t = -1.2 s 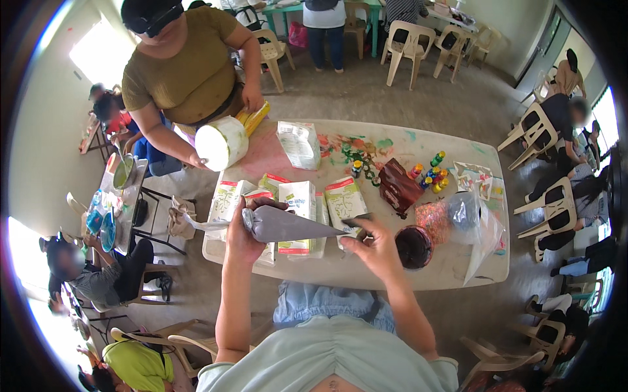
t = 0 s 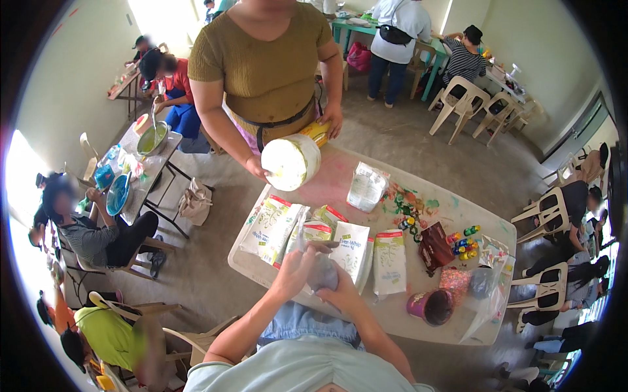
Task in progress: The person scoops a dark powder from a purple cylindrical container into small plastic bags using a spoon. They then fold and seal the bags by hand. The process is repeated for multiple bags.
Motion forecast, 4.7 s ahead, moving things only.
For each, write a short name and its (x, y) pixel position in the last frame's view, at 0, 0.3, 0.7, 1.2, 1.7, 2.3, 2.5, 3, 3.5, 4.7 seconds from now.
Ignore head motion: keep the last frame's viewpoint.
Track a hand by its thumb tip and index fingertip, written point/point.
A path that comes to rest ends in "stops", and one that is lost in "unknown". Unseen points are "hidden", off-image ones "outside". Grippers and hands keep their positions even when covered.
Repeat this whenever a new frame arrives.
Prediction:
gray-filled plastic piping bag: (320, 271) (313, 263) (329, 259) (333, 278) (340, 304) (327, 299) (324, 308) (321, 282) (284, 262) (313, 318)
small dark metal tool: hidden hidden hidden hidden hidden hidden hidden (397, 296) (386, 346) (426, 335)
left hand: (312, 249)/(326, 254) (304, 244)/(317, 253) (320, 268)/(332, 259) (319, 288)/(326, 285) (330, 308)/(343, 302) (334, 308)/(357, 294) (325, 307)/(344, 299) (309, 293)/(319, 287) (280, 259)/(280, 259) (291, 308)/(306, 309)
right hand: (314, 290)/(316, 267) (334, 270)/(334, 245) (327, 265)/(326, 259) (335, 277)/(325, 286) (342, 310)/(335, 303) (339, 321)/(324, 307) (330, 322)/(324, 317) (397, 313)/(398, 288) (396, 338)/(391, 335) (435, 325)/(431, 325)

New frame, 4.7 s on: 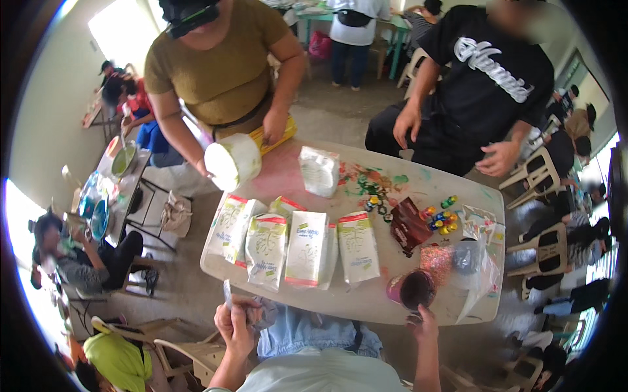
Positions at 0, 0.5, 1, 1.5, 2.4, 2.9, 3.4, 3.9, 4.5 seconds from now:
gray-filled plastic piping bag: (259, 313) (213, 312) (205, 326) (200, 323) (189, 304) (198, 323) (193, 331) (197, 332) (192, 336)
purple cylindrical container: (411, 290) (409, 296) (258, 270) (208, 279) (192, 292) (193, 299) (194, 307) (202, 309) (186, 313)
small dark metal tool: (414, 318) (423, 323) (308, 275) (257, 288) (253, 292) (245, 302) (289, 307) (302, 313) (297, 307)
left hand: (233, 303)/(254, 303) (203, 296)/(207, 296) (183, 302)/(192, 310) (178, 296)/(186, 302) (196, 298)/(195, 302) (194, 301)/(192, 310) (185, 308)/(184, 302) (189, 309)/(187, 307) (184, 315)/(183, 319)
right hand: (421, 307)/(418, 306) (428, 310)/(429, 303) (303, 286)/(305, 268) (245, 288)/(248, 276) (241, 297)/(246, 281) (229, 306)/(238, 299) (277, 315)/(282, 306) (293, 320)/(294, 311) (293, 317)/(292, 310)

